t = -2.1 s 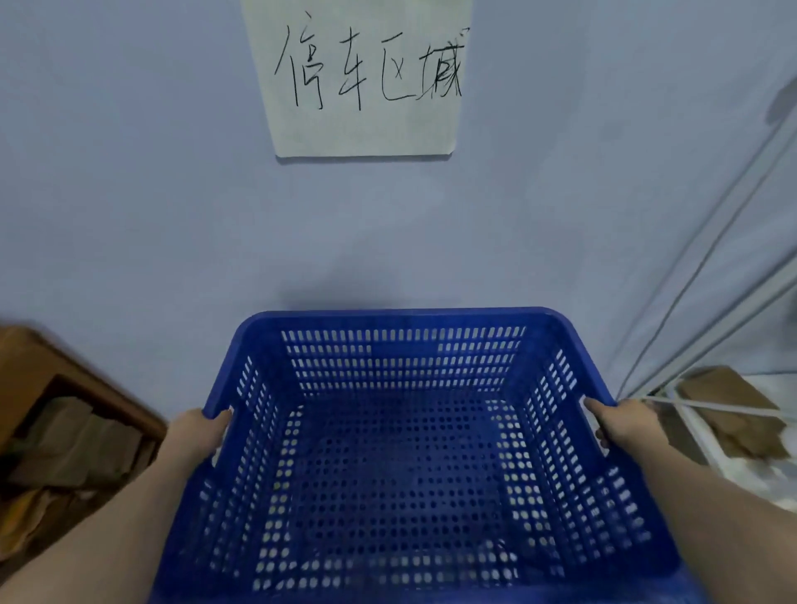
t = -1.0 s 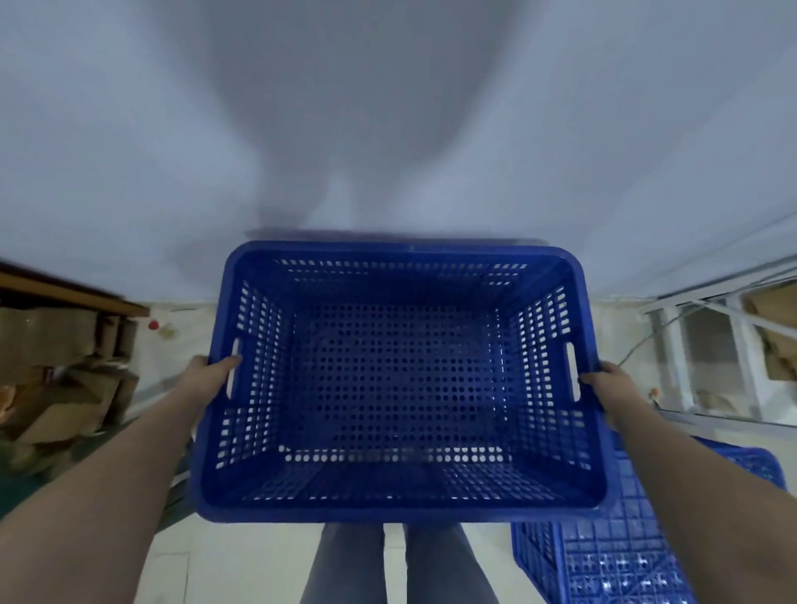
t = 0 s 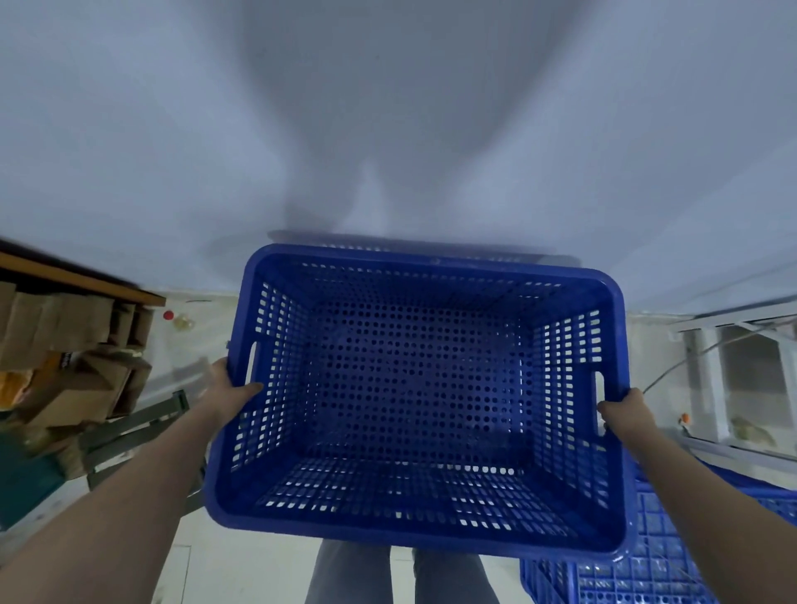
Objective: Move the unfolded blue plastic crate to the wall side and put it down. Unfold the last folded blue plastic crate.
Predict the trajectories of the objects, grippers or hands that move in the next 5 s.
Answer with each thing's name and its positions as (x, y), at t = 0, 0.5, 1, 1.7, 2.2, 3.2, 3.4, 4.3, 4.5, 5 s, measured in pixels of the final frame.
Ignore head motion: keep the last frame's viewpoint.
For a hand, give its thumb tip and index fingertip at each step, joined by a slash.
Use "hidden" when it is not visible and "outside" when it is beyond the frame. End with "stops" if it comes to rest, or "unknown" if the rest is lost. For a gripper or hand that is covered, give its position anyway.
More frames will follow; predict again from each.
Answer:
blue perforated plastic crate: (417, 392) (413, 373) (414, 381) (411, 375) (410, 371) (583, 464) stops
left hand: (260, 386)/(228, 366) (251, 356)/(230, 342) (251, 385)/(226, 360) (255, 370)/(228, 344) (259, 383)/(217, 349) unknown
right hand: (603, 407)/(618, 399) (596, 373)/(601, 368) (604, 393)/(620, 379) (599, 392)/(604, 379) (586, 400)/(609, 389) unknown

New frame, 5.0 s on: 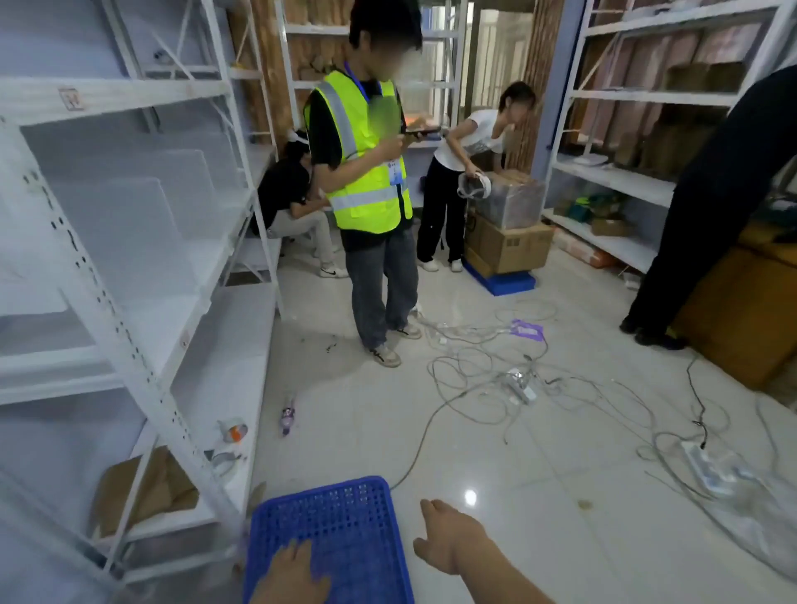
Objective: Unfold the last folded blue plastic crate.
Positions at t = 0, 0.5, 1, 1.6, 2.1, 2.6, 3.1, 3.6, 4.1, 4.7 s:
blue perforated plastic crate: (330, 554) (330, 554) outside outside outside (398, 584) (456, 584) (440, 601) (430, 597) (425, 601)
left hand: (338, 557)/(313, 528) outside outside outside outside outside (393, 603)/outside outside outside outside
right hand: (416, 534)/(426, 502) outside outside outside outside (400, 568)/(415, 568) outside outside (471, 579)/(479, 557) (468, 597)/outside

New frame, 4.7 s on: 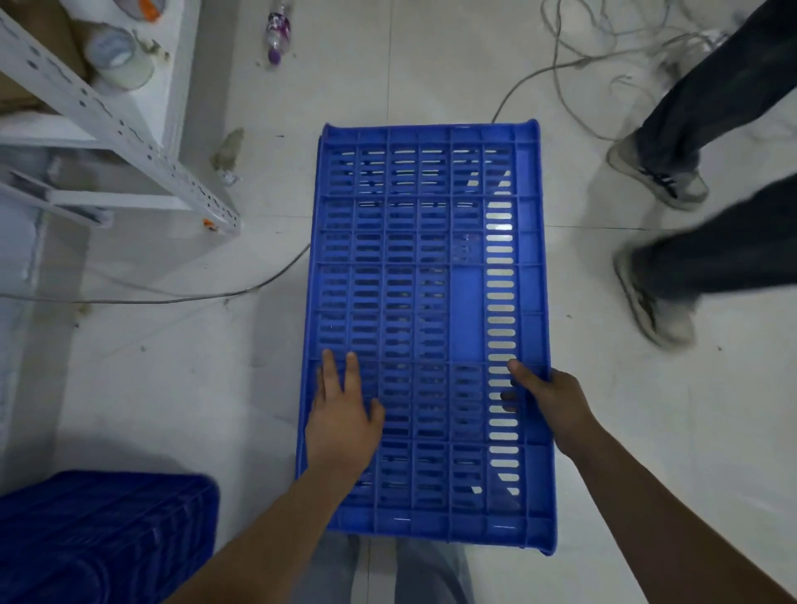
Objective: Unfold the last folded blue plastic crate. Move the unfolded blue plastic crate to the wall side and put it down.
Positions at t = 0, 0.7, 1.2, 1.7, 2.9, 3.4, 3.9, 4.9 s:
blue perforated plastic crate: (430, 330) (356, 318) (380, 313) (395, 331) (401, 347) (380, 400) hidden hidden
left hand: (377, 393)/(345, 346) (268, 397)/(262, 384) (201, 284)/(221, 295) (256, 409)/(245, 408) (255, 330)/(238, 338) (142, 331)/(120, 353) unknown
right hand: (506, 363)/(507, 371) (365, 347)/(385, 338) (434, 469)/(429, 434) (472, 496)/(450, 460) (561, 367)/(574, 375) (655, 375)/(670, 396) unknown

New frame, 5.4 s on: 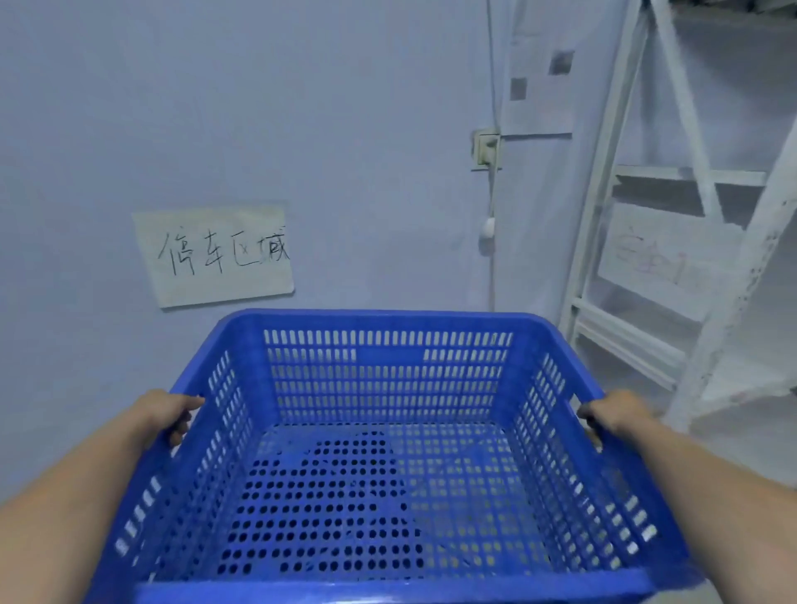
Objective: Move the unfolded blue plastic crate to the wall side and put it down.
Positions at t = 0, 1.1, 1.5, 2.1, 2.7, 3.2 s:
blue perforated plastic crate: (389, 467) (254, 464) (263, 456) (259, 469) stops
left hand: (198, 408)/(185, 417) (91, 467)/(81, 483) (94, 467)/(86, 477) (100, 471)/(88, 486) (107, 464)/(96, 481) (107, 463)/(97, 480)
right hand: (582, 419)/(595, 440) (387, 397)/(392, 409) (388, 396)/(395, 409) (398, 418)/(400, 424) (393, 403)/(402, 410) (394, 405)/(403, 410)

